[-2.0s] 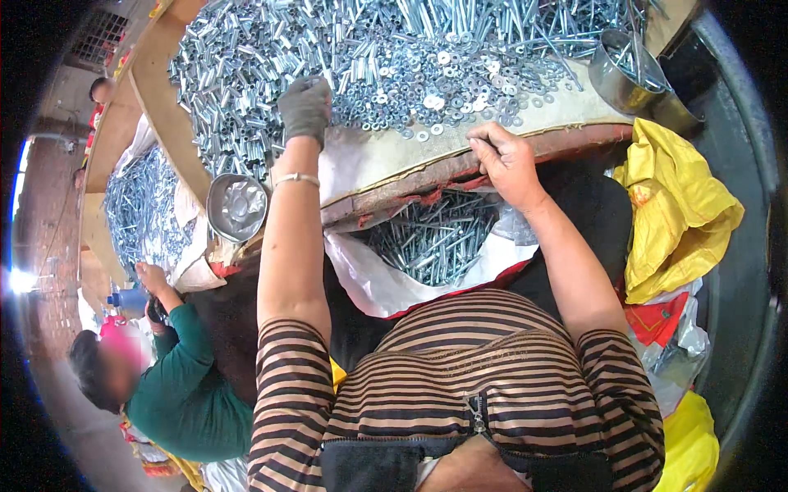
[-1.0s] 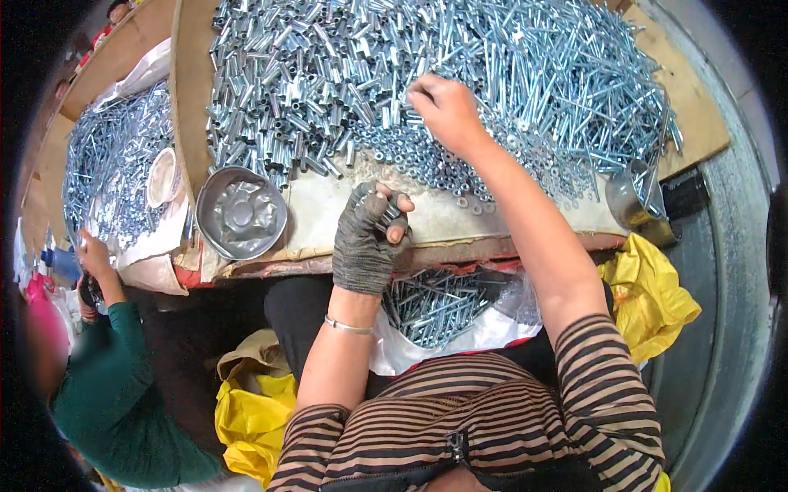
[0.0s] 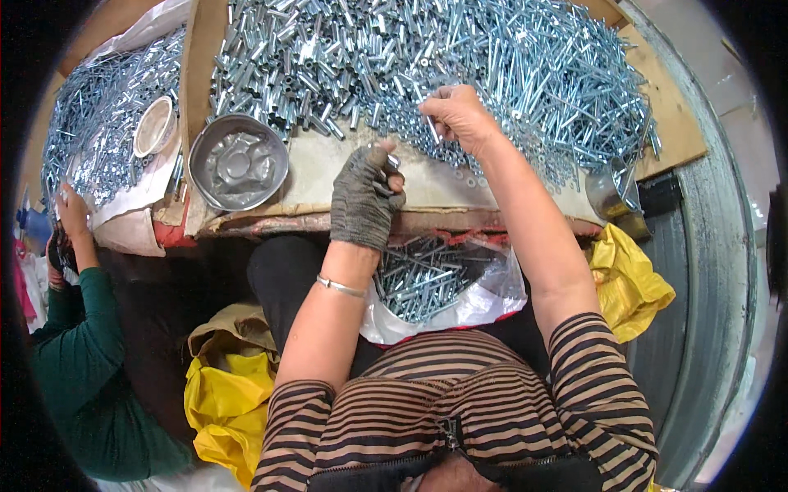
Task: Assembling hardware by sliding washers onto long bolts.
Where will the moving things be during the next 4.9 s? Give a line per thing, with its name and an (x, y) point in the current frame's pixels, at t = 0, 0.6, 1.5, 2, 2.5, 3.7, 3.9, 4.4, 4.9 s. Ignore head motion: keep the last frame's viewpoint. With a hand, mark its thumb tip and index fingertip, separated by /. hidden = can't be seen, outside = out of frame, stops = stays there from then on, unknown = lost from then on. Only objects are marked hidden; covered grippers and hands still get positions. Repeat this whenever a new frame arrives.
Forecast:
handful of short metal sleeves: (390, 164) (416, 185) (408, 204) (389, 218) (427, 242) (409, 211) hidden hidden hidden
long steel bolt: (432, 128) (518, 194) (502, 214) (426, 228) (427, 191) (424, 166) (451, 186) (456, 196) (455, 191)
small flat washer: hidden hidden hidden hidden hidden hidden (503, 195) (482, 172) (480, 163)
left hand: (377, 146)/(385, 149) (401, 166)/(425, 167) (442, 212)/(445, 202) (369, 176)/(397, 177) (432, 211)/(440, 212) (433, 207)/(423, 212) (426, 223)/(410, 216) (432, 232)/(413, 221) (433, 230)/(415, 222)
right hand: (422, 100)/(425, 107) (544, 191)/(523, 185) (488, 218)/(481, 211) (428, 233)/(435, 209) (462, 192)/(461, 171) (490, 196)/(502, 190) (501, 184)/(505, 188) (486, 161)/(480, 168) (487, 155)/(474, 163)

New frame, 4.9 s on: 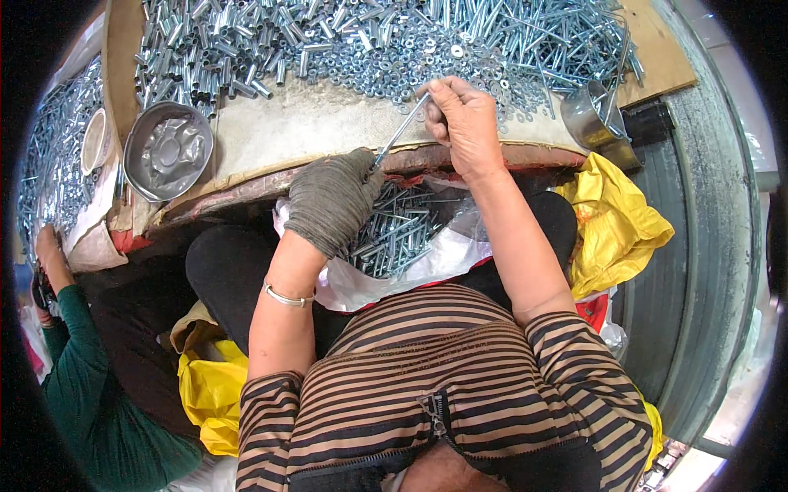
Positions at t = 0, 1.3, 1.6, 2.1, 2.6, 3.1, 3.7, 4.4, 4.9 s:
handful of short metal sleeves: hidden hidden (370, 177) (368, 172) (313, 136) (390, 163) (374, 242) (345, 149) (351, 154)
long steel bolt: (401, 128) (387, 122) (410, 138) (413, 122) (332, 91) (428, 120) (421, 213) hidden hidden
small flat washer: (427, 92) (369, 154) (384, 169) (385, 158) (392, 156) (399, 154) hidden hidden hidden
left hand: (383, 175)/(363, 169) (374, 167)/(357, 163) (389, 185)/(379, 175) (394, 175)/(384, 166) (342, 138)/(330, 132) (399, 170)/(384, 165) (397, 258)/(394, 242) (343, 122)/(360, 120) (384, 268)/(383, 267)
right hand: (433, 82)/(420, 93) (414, 82)/(410, 73) (446, 100)/(431, 89) (398, 150)/(386, 146) (433, 97)/(374, 106) (402, 111)/(408, 134) (457, 166)/(462, 171) (553, 109)/(559, 104) (547, 105)/(546, 101)

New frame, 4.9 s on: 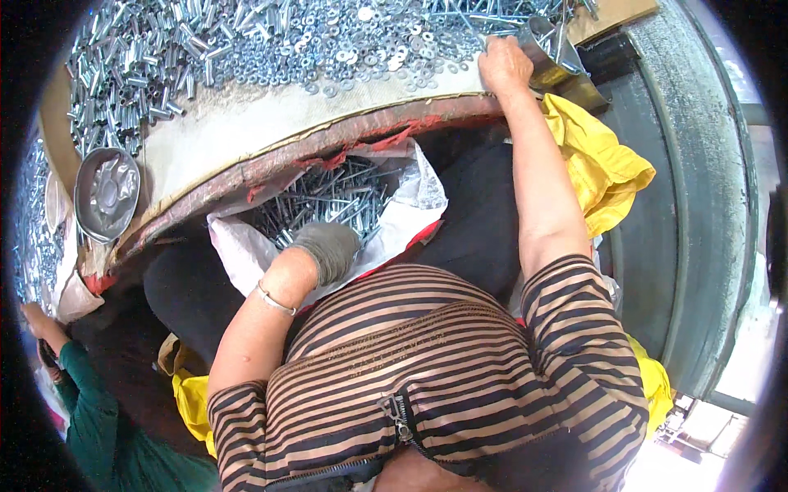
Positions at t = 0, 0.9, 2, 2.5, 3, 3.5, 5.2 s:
handful of short metal sleeves: (261, 149) (272, 156) (321, 192) (330, 193) (323, 188) hidden hidden
long steel bolt: hidden (353, 98) (296, 134) (311, 125) (297, 120) (364, 137) (342, 126)
small flat washer: hidden hidden hidden hidden hidden (393, 100) (332, 161)
left hand: (338, 253)/(338, 253) (257, 139)/(283, 118) (313, 169)/(315, 183) (333, 158)/(338, 172) (325, 152)/(330, 170) (341, 185)/(329, 179) (336, 185)/(328, 179)
right hand: (491, 51)/(490, 48) (373, 127)/(375, 117) (313, 109)/(320, 90) (469, 57)/(474, 54) (462, 66)/(474, 65) (401, 87)/(395, 93) (362, 69)/(359, 63)

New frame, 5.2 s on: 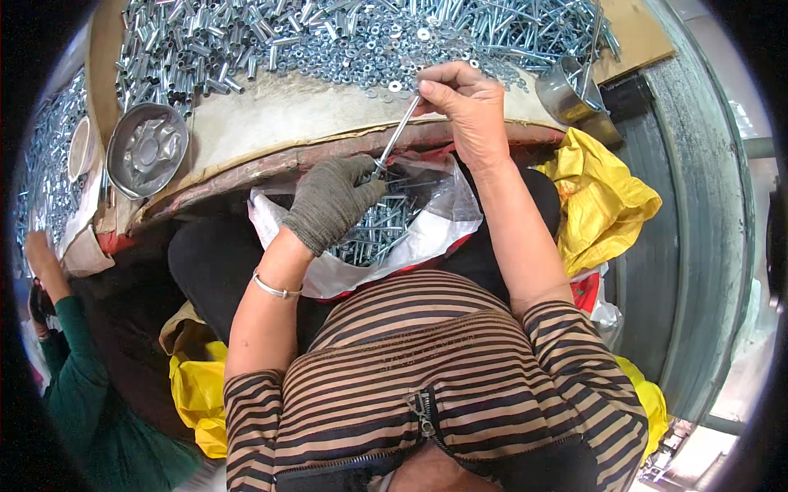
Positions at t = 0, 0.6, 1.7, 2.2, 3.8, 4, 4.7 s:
handful of short metal sleeves: hidden hidden hidden hidden (334, 210) (328, 168) (309, 132)
long steel bolt: (398, 132) (400, 132) (303, 91) (408, 125) (381, 192) hidden hidden
left hand: (383, 185)/(373, 180) (397, 193)/(386, 198) (332, 138)/(320, 121) (384, 171)/(374, 164) (348, 223)/(335, 219) (351, 177)/(342, 177) (288, 115)/(314, 119)
right hand: (426, 84)/(422, 78) (418, 90)/(420, 83) (403, 113)/(356, 112) (404, 97)/(391, 114) (408, 143)/(413, 151) (492, 56)/(490, 61) (486, 76)/(481, 70)

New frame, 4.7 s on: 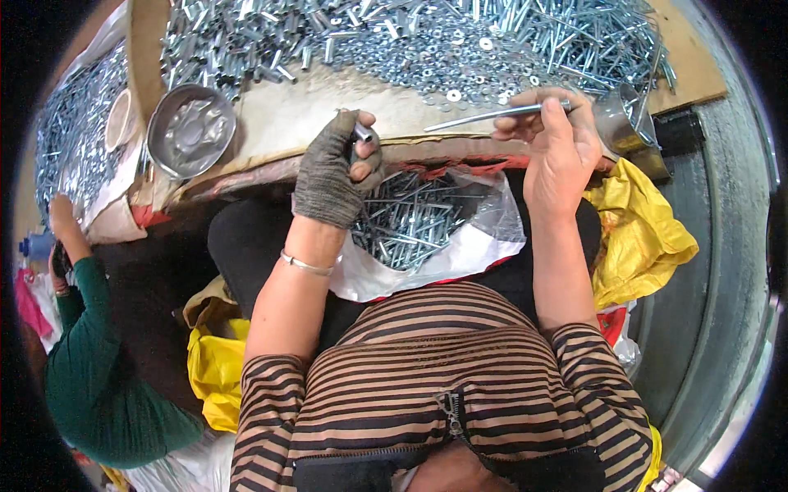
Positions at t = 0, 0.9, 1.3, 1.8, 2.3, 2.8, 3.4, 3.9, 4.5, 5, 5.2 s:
handful of short metal sleeves: (362, 133) (377, 157) hidden hidden hidden hidden hidden hidden hidden hidden hidden
long steel bolt: (495, 116) (460, 120) (380, 145) (398, 123) (403, 122) (403, 118) (403, 120) (404, 117) (390, 113) (400, 109) (431, 139)
left hand: (342, 113)/(368, 120) (371, 128)/(413, 129) (321, 119)/(346, 120) (414, 153)/(418, 169) (417, 199)/(426, 177) (426, 172)/(420, 176) (425, 185)/(421, 174) (426, 168)/(420, 177) (416, 162)/(411, 172) (418, 169)/(412, 175) (414, 186)/(407, 177)
right hand: (549, 101)/(545, 94) (533, 100)/(512, 99) (420, 164)/(416, 186) (531, 100)/(533, 100) (504, 96)/(507, 91) (488, 103)/(489, 98) (469, 98)/(474, 93) (466, 99)/(469, 93) (469, 91)/(471, 88) (441, 111)/(446, 104) (476, 109)/(466, 107)

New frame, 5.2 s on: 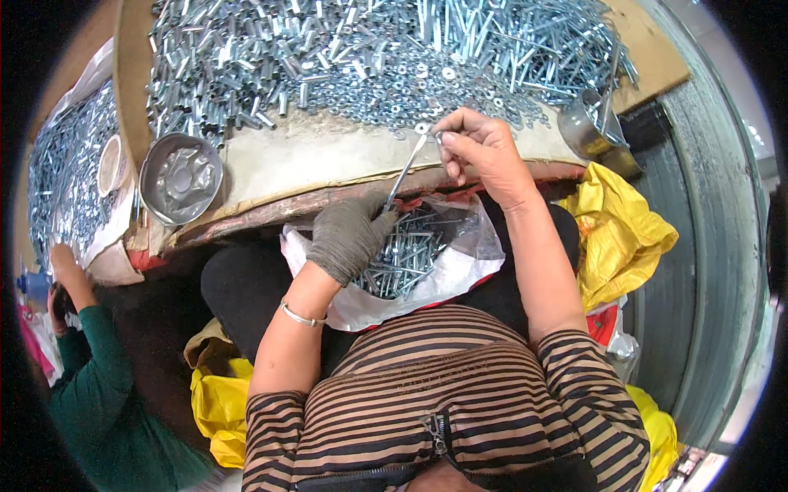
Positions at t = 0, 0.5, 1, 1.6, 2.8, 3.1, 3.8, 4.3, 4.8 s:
long steel bolt: (405, 171) (433, 202) (416, 168) (444, 177) (433, 145) (463, 157) (494, 170) hidden hidden
small flat washer: (438, 138) (466, 184) hidden hidden hidden hidden hidden hidden hidden
left hand: (394, 216)/(386, 209) (398, 230)/(392, 219) (407, 220)/(399, 214) (422, 219)/(414, 211) (412, 186)/(400, 184) (434, 198)/(425, 188) (459, 220)/(455, 189) (312, 143)/(307, 139) (304, 97)/(283, 102)
right hand: (443, 138)/(435, 137) (472, 184)/(456, 182) (468, 147)/(474, 136) (468, 148)/(464, 142) (457, 123)/(427, 127) (456, 135)/(441, 149) (474, 164)/(480, 179) (444, 150)/(451, 148) (435, 154)/(443, 153)

